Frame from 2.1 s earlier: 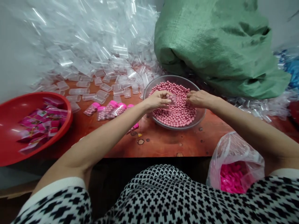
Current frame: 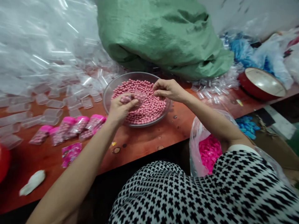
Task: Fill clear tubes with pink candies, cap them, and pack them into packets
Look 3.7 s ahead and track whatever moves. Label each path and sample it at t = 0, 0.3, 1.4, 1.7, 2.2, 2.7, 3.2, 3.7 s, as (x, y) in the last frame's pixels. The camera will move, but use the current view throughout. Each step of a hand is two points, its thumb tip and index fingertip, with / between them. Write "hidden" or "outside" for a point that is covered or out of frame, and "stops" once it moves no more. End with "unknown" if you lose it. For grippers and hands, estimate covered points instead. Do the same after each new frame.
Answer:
clear tube of pink candies: (137, 98) (136, 99) (138, 97) (139, 98) (143, 99) (145, 97) (147, 97) (148, 102)
pink plastic cap: (186, 98) (186, 98) (176, 108) (177, 106) (179, 104) (182, 97) (149, 94) (150, 98)
left hand: (142, 101)/(138, 97) (143, 99)/(137, 96) (142, 100)/(137, 95) (142, 101)/(138, 96) (141, 103)/(139, 97) (139, 102)/(139, 96) (140, 104)/(141, 100) (141, 105)/(142, 103)
right hand: (153, 94)/(154, 93) (186, 91)/(185, 91) (178, 107)/(173, 107) (177, 108)/(178, 107) (179, 104)/(180, 103) (179, 97)/(180, 98) (144, 99)/(140, 94) (145, 103)/(143, 101)

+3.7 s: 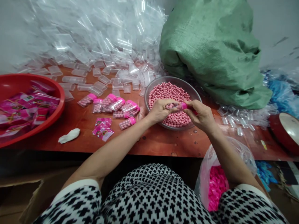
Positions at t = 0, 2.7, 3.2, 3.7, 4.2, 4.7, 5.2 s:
clear tube of pink candies: (175, 107) (183, 102) stops
pink plastic cap: (184, 106) (179, 101) stops
handful of pink caps: hidden hidden hidden (253, 188) (204, 125) (198, 131) (198, 131)

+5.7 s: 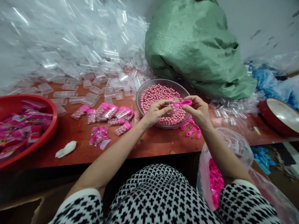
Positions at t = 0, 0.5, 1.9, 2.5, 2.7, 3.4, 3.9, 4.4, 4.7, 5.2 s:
clear tube of pink candies: (172, 107) (166, 106) (171, 110) (149, 118) (112, 141) (112, 140) (112, 135) (112, 135) (131, 123) (132, 135)
pink plastic cap: (186, 102) (170, 101) (178, 106) (160, 109) (128, 131) (127, 130) (127, 128) (127, 128) (129, 126) (127, 138)
pink printed packet: hidden hidden hidden hidden hidden (101, 144) (101, 140) (97, 152) (96, 156) (104, 150)
left hand: (175, 108)/(176, 104) (169, 111)/(171, 108) (170, 111)/(172, 107) (153, 114)/(157, 106) (107, 142)/(103, 130) (85, 147)/(76, 142) (103, 145)/(103, 141) (97, 152)/(105, 153) (99, 153)/(103, 155) (102, 148)/(103, 150)
right hand: (180, 106)/(183, 101) (171, 107)/(167, 101) (180, 99)/(170, 105) (152, 108)/(146, 112) (119, 137)/(121, 121) (122, 138)/(115, 130) (108, 144)/(107, 139) (94, 151)/(101, 139) (135, 124)/(130, 120) (139, 134)/(139, 131)

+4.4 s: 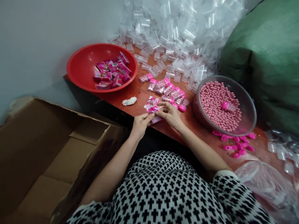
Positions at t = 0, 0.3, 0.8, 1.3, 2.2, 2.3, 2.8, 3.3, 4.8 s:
clear tube of pink candies: (184, 105) (183, 106) (179, 117) (174, 125) (172, 122) (172, 122) (174, 118) (163, 116) (68, 178)
pink plastic cap: (182, 108) (181, 108) (174, 117) (172, 120) (171, 118) (172, 118) (167, 116) (160, 114) hidden
pink printed packet: (154, 114) (154, 117) (157, 116) (159, 115) (165, 110) (166, 110) (171, 113) (161, 115) (68, 178)
pink printed packet: hidden hidden hidden hidden hidden hidden (157, 106) (157, 106) (159, 128)
left hand: (156, 114)/(155, 119) (158, 116)/(154, 119) (156, 113)/(155, 115) (158, 110)/(158, 113) (173, 112)/(168, 117) (174, 113)/(169, 118) (181, 119)/(176, 124) (170, 122)/(165, 128) (165, 126)/(162, 126)
right hand: (153, 112)/(157, 106) (184, 109)/(179, 104) (182, 119)/(182, 116) (172, 128)/(174, 132) (168, 126)/(170, 128) (169, 125)/(170, 128) (172, 124)/(171, 127) (171, 125)/(172, 123) (164, 117)/(164, 113)

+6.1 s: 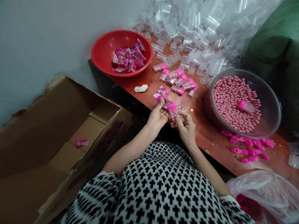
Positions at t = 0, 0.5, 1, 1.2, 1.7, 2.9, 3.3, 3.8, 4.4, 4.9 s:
clear tube of pink candies: (173, 113) (175, 112) (175, 111) (176, 110) (177, 112) (177, 108) (87, 93) (82, 128) stops
pink printed packet: (166, 105) (168, 104) (170, 98) (170, 98) (173, 101) (175, 106) (87, 93) (82, 128) stops
pink printed packet: hidden hidden hidden hidden hidden (163, 92) (163, 92) (163, 92) (172, 107) (167, 104)
left hand: (165, 97)/(164, 101) (166, 96)/(166, 100) (179, 102)/(172, 107) (180, 104)/(175, 108) (182, 105)/(177, 108) (184, 111)/(180, 115) (95, 97)/(119, 90) (162, 96)/(164, 94) (174, 105)/(171, 108) (168, 103)/(165, 106)
right hand: (176, 117)/(178, 114) (177, 116)/(179, 114) (177, 116)/(178, 114) (178, 115)/(179, 114) (180, 117)/(182, 116) (179, 117)/(183, 115) (180, 114)/(182, 114) (181, 112)/(181, 115) (171, 105)/(173, 98) (185, 83)/(193, 82)

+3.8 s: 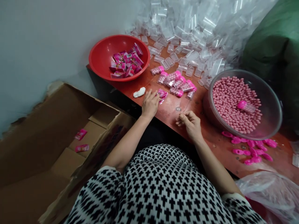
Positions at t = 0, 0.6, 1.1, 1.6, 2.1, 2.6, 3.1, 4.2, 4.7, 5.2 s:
clear tube of pink candies: (187, 86) (187, 86) (186, 85) (181, 113) (181, 118) (177, 116) (179, 117) stops
pink printed packet: (162, 95) (171, 110) (166, 108) (163, 109) (166, 105) (172, 105) (177, 104) (180, 103) (179, 103) (178, 106)
left hand: (161, 99)/(163, 97) (173, 109)/(170, 111) (167, 106)/(164, 109) (166, 104)/(160, 110) (165, 100)/(164, 104) (174, 101)/(171, 106) (183, 108)/(177, 111) (186, 112)/(180, 116) stops
right hand: (180, 115)/(181, 118) (170, 109)/(172, 101) (183, 86)/(191, 84) (182, 114)/(186, 106) (181, 119)/(179, 125) (175, 118)/(174, 123) (178, 118)/(175, 121) (179, 117)/(176, 122) (178, 117)/(176, 123) (177, 119)/(176, 125)

